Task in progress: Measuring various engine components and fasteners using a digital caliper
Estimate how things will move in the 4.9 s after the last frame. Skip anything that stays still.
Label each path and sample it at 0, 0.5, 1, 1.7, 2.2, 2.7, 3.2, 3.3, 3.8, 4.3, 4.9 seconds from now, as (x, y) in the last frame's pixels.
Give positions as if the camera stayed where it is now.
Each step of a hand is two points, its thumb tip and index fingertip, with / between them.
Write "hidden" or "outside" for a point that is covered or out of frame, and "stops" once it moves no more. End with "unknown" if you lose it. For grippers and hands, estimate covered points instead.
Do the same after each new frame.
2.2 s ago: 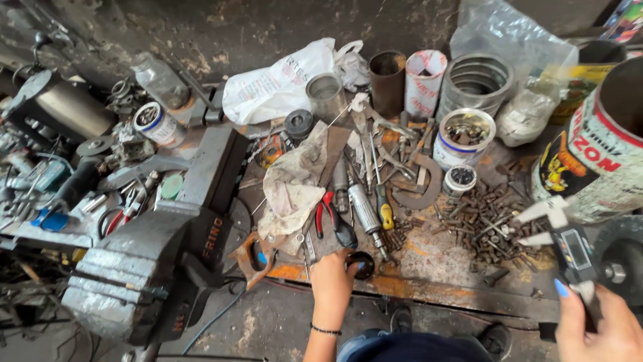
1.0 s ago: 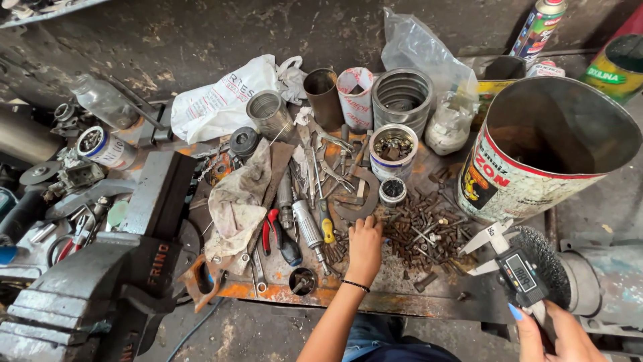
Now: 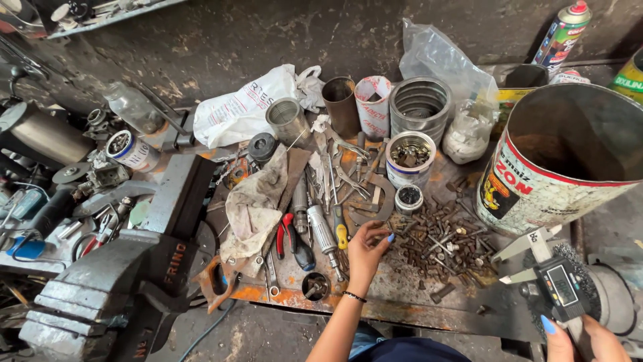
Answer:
digital caliper: (558, 285) (575, 294) (575, 294) (510, 273) (474, 253) (454, 249) (447, 250) (446, 250) (444, 253) (442, 254) (431, 240)
small dark bolt: (383, 236) (483, 180) hidden hidden hidden hidden hidden hidden hidden hidden hidden
rusty hex bolt: hidden hidden hidden hidden (413, 234) (412, 240) (409, 245) (408, 246) (403, 250) (398, 252) hidden
left hand: (391, 237)/(382, 222) (477, 192)/(482, 173) (464, 194)/(472, 178) (411, 217)/(411, 218) (405, 233)/(407, 225) (408, 243)/(409, 234) (405, 248)/(404, 239) (404, 248)/(404, 241) (401, 258)/(401, 235) (394, 258)/(395, 236) (332, 263)/(332, 256)
right hand: (550, 317)/(582, 313) (561, 324)/(595, 325) (559, 327)/(596, 327) (509, 310)/(528, 304) (476, 292)/(491, 278) (461, 285)/(476, 275) (452, 277)/(478, 292) (451, 274)/(478, 292) (448, 275)/(479, 295) (446, 276)/(478, 294) (438, 267)/(459, 269)

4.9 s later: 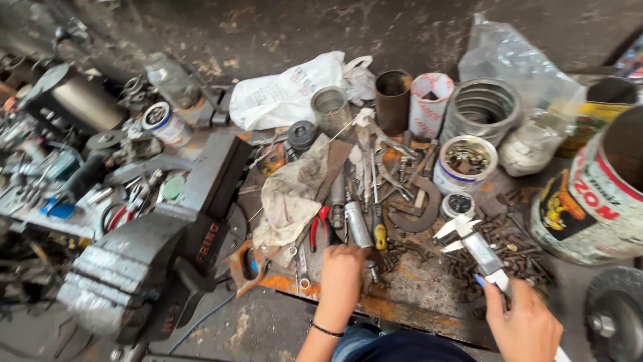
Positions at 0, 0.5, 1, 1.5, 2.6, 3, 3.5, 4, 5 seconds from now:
digital caliper: (481, 253) (494, 252) (587, 290) (597, 317) outside outside outside outside (581, 301)
left hand: (372, 264)/(373, 256) (349, 265)/(354, 254) (452, 266)/(459, 252) (501, 240)/(503, 233) (505, 284)/(514, 273) (473, 270)/(491, 265) (500, 269)/(506, 266) (466, 251)/(485, 252) (520, 282)/(518, 269)
right hand: (488, 283)/(510, 288) (501, 282)/(523, 282) (578, 319)/(597, 326) (592, 348)/(609, 349) outside outside outside outside (582, 346)/(606, 335)

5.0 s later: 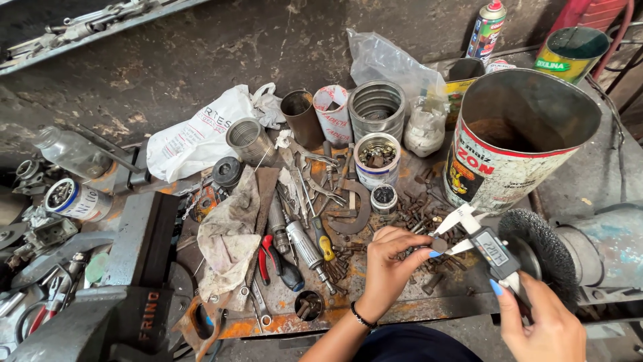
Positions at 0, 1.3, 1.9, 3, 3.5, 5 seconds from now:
digital caliper: (492, 250) (453, 250) (443, 248) (397, 219) (459, 230) (509, 263)
rusty round-headed bolt: (437, 244) (411, 259) (401, 258) hidden hidden hidden
left hand: (435, 252)/(431, 241) (408, 261)/(403, 241) (398, 261)/(394, 249) (304, 304)/(302, 296) (354, 243)/(360, 237) (402, 215)/(400, 209)
right hand: (503, 289)/(517, 273) (463, 272)/(499, 281) (453, 271)/(486, 275) (416, 247)/(427, 233) (468, 260)/(478, 247) (515, 297)/(526, 282)

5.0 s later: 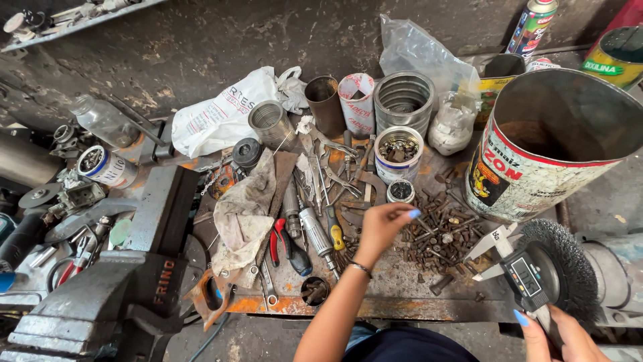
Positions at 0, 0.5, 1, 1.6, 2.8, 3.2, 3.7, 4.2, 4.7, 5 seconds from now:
digital caliper: (523, 278) (571, 293) (567, 289) (562, 285) (467, 252) (464, 253) (460, 259) (452, 262) stops
small rusty fastener: (410, 212) (493, 135) hidden hidden hidden hidden hidden hidden hidden hidden
long rusty bolt: hidden hidden hidden hidden (415, 250) (417, 254) (413, 263) (406, 267) stops
left hand: (416, 216)/(415, 209) (489, 149)/(490, 136) (500, 178)/(502, 155) (437, 267)/(445, 261) (413, 251)/(413, 241) (417, 259)/(415, 247) (412, 267)/(411, 256) (403, 272)/(403, 251) stops
right hand: (525, 313)/(538, 299) (560, 331)/(590, 325) unknown

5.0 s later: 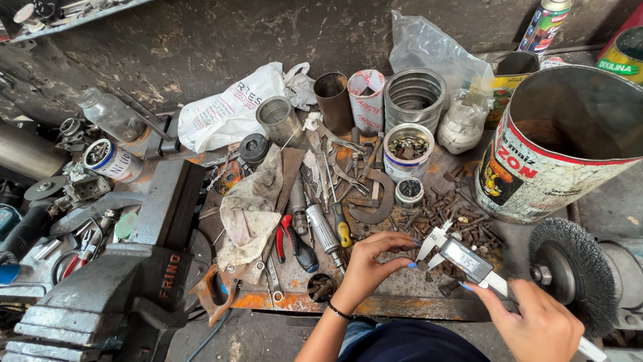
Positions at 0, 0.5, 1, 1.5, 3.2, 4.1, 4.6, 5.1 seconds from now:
digital caliper: (464, 259) (462, 261) (464, 261) (462, 252) outside hidden hidden hidden
left hand: (413, 262)/(414, 246) (412, 264)/(414, 248) (414, 281)/(417, 262) (394, 274)/(393, 257) outside unknown
right hand: (474, 281)/(511, 298) (470, 283)/(509, 297) (472, 283)/(509, 297) (471, 282)/(504, 293) outside unknown

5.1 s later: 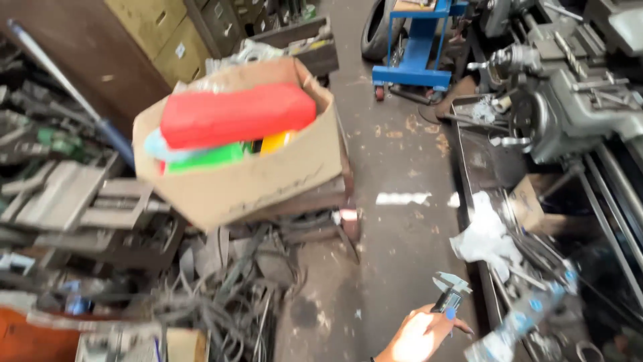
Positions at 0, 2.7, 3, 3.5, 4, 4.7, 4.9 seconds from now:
digital caliper: (448, 301) hidden outside outside outside outside outside
right hand: outside/(524, 345) outside outside outside outside outside outside

